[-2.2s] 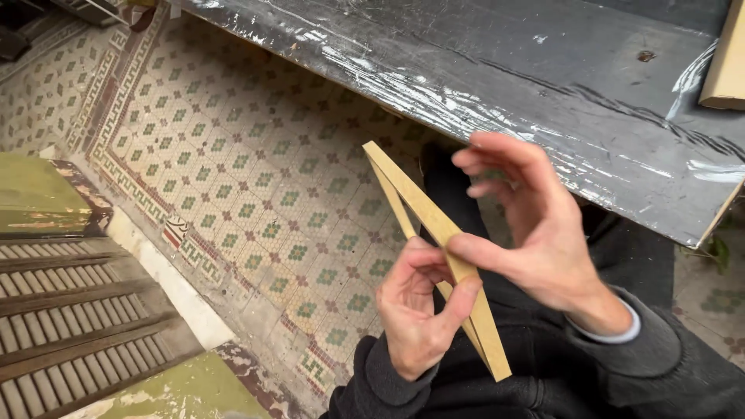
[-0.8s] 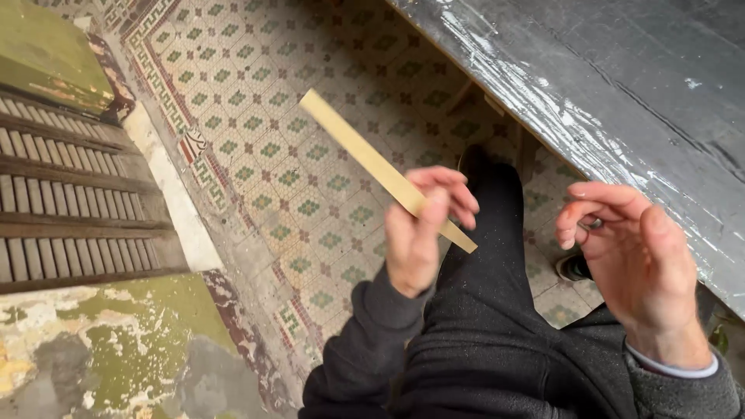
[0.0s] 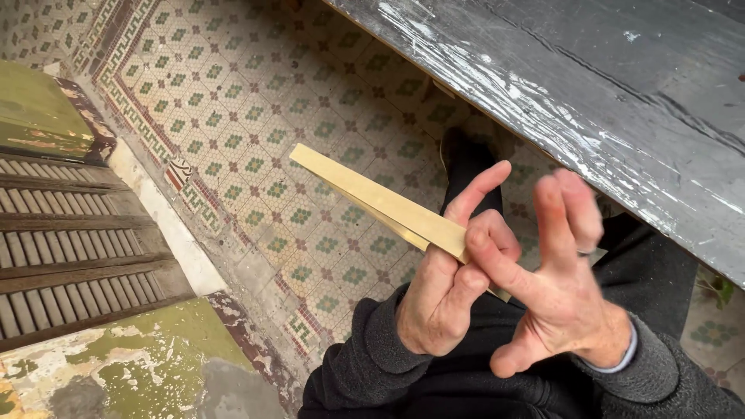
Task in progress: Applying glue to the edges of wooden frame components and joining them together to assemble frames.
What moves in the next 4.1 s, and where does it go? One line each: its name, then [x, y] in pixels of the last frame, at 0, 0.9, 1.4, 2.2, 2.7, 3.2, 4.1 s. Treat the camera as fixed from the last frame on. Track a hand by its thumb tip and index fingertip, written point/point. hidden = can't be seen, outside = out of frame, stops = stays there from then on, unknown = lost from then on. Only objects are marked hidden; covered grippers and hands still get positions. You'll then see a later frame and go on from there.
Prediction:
thin rectangular wooden frame: [396, 215] [361, 232] [424, 235] [426, 261] [430, 260] [436, 258] [440, 258]
left hand: [488, 267]/[491, 173] [414, 225]/[426, 203] [564, 210]/[581, 170] [586, 239]/[596, 213] [593, 249]/[602, 224] [602, 252]/[612, 223] [612, 264]/[621, 240]
right hand: [498, 378]/[476, 238] outside unknown

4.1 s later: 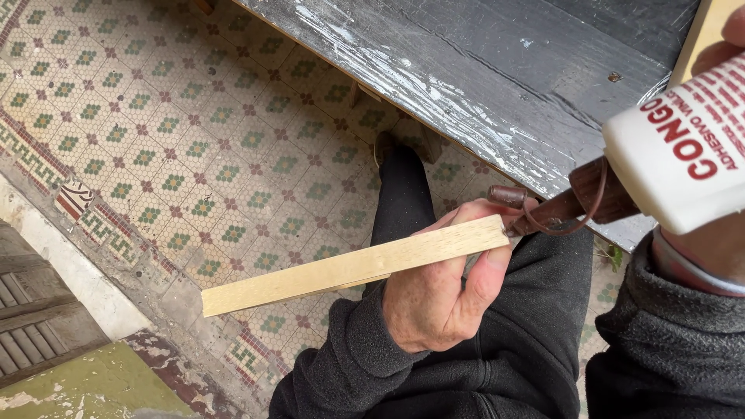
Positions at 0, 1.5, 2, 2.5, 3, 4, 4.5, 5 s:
thin rectangular wooden frame: [355, 268] [360, 267] [348, 263] [234, 174] [284, 153] [371, 182] [378, 189] [362, 182]
white glue bottle with brown nozzle: [684, 149] [686, 163] [713, 14] outside hidden hidden hidden hidden
left hand: [504, 252]/[510, 228] [509, 255]/[519, 234] [479, 246]/[500, 213] [314, 199]/[332, 175] [348, 169]/[356, 143] [443, 237]/[463, 213] [448, 237]/[466, 202] [456, 239]/[464, 199]
right hand: [735, 67]/[716, 19] [673, 118]/[673, 70] [671, 116]/[675, 65] [696, 44]/outside unknown

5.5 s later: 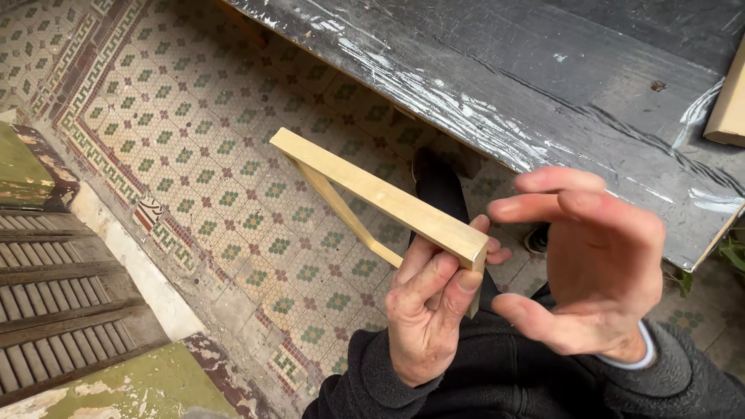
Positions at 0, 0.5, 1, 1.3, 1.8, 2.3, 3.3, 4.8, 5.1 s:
thin rectangular wooden frame: [382, 212] [374, 235] [307, 294] [307, 304] [309, 308] [311, 307] [324, 299] [281, 161] [341, 197]
left hand: [474, 271]/[485, 239] [388, 262]/[413, 229] [383, 300]/[369, 257] [403, 313]/[387, 269] [425, 330]/[410, 287] [420, 336]/[411, 293] [436, 339]/[433, 288] [310, 204]/[300, 165] [348, 186]/[349, 153]
right hand: [500, 305]/[569, 195] [507, 345]/[551, 220] [486, 388]/[451, 237] [495, 417]/[456, 277] outside/[489, 238] outside/[542, 265] [439, 331]/[457, 207] [539, 250]/[482, 179] [510, 290]/[489, 200]

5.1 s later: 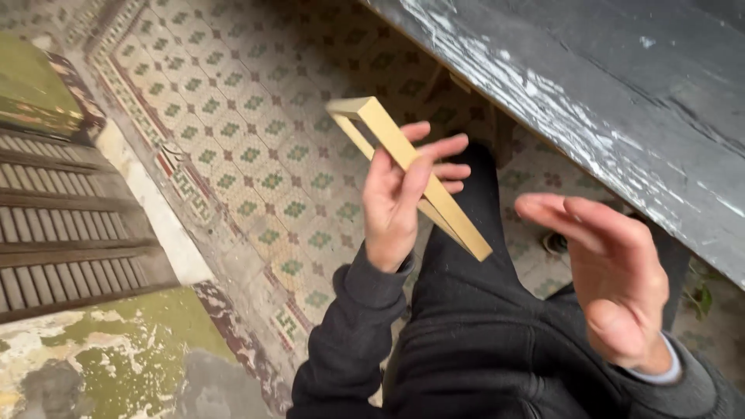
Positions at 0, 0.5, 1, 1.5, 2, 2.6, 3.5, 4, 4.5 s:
thin rectangular wooden frame: [407, 175] [351, 201] [329, 210] [333, 207] [341, 201] [356, 202] [358, 197] [358, 199] [363, 202]
left hand: [420, 164]/[423, 130] [519, 228]/[518, 192] [522, 225]/[517, 191] [532, 235]/[528, 197] [531, 242]/[533, 207] [530, 250]/[537, 218] [536, 255]/[544, 220] [532, 254]/[542, 219] [534, 258]/[542, 232]
right hand: [597, 302]/[581, 203] [566, 366]/[615, 243] [565, 372]/[631, 285] [588, 377]/[569, 219] [688, 382]/[585, 230] [660, 412]/[556, 285] [668, 414]/[586, 258] [692, 403]/[585, 256] outside/[639, 254]

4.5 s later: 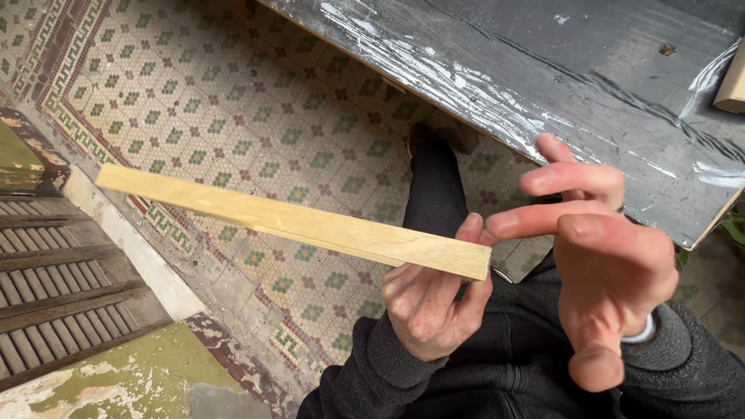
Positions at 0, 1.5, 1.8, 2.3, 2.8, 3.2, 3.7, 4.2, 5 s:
thin rectangular wooden frame: [297, 226] [379, 236] [378, 238] [391, 255] [262, 188] [269, 266] [278, 276] [273, 281] [281, 265]
left hand: [477, 246]/[475, 220] [454, 264]/[449, 232] [478, 281]/[475, 271] [423, 257]/[427, 231] [296, 205]/[276, 166] [355, 219]/[369, 196] [429, 243]/[427, 222] [439, 239]/[428, 219] [452, 244]/[437, 242]
right hand: [613, 394]/[555, 232] [458, 212]/[453, 110] [342, 199]/[347, 40] [566, 95]/[452, 72] [618, 130]/[471, 135] [592, 279]/[490, 183] [489, 390]/[472, 247] [632, 364]/[469, 215] [588, 381]/[483, 239]

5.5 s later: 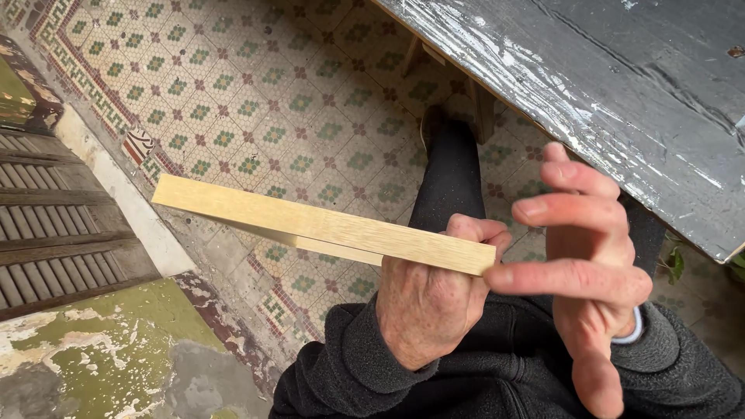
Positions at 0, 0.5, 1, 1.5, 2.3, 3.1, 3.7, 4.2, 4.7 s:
thin rectangular wooden frame: [326, 230] [322, 233] [319, 238] [325, 223] [527, 23] [559, 23] stops
left hand: [504, 248]/[494, 234] [502, 248]/[492, 232] [506, 249]/[490, 239] [506, 235]/[492, 223] [590, 140]/[565, 106] [468, 207]/[477, 111] [403, 206]/[440, 112] [411, 224]/[451, 139] [387, 207]/[444, 117]
right hand: outside/[503, 272] outside/[508, 275] [577, 367]/[527, 220] [593, 413]/[607, 289] [603, 306]/[588, 234] [513, 312]/[491, 197] [486, 351]/[463, 219] [479, 304]/[471, 198] [470, 359]/[460, 244]

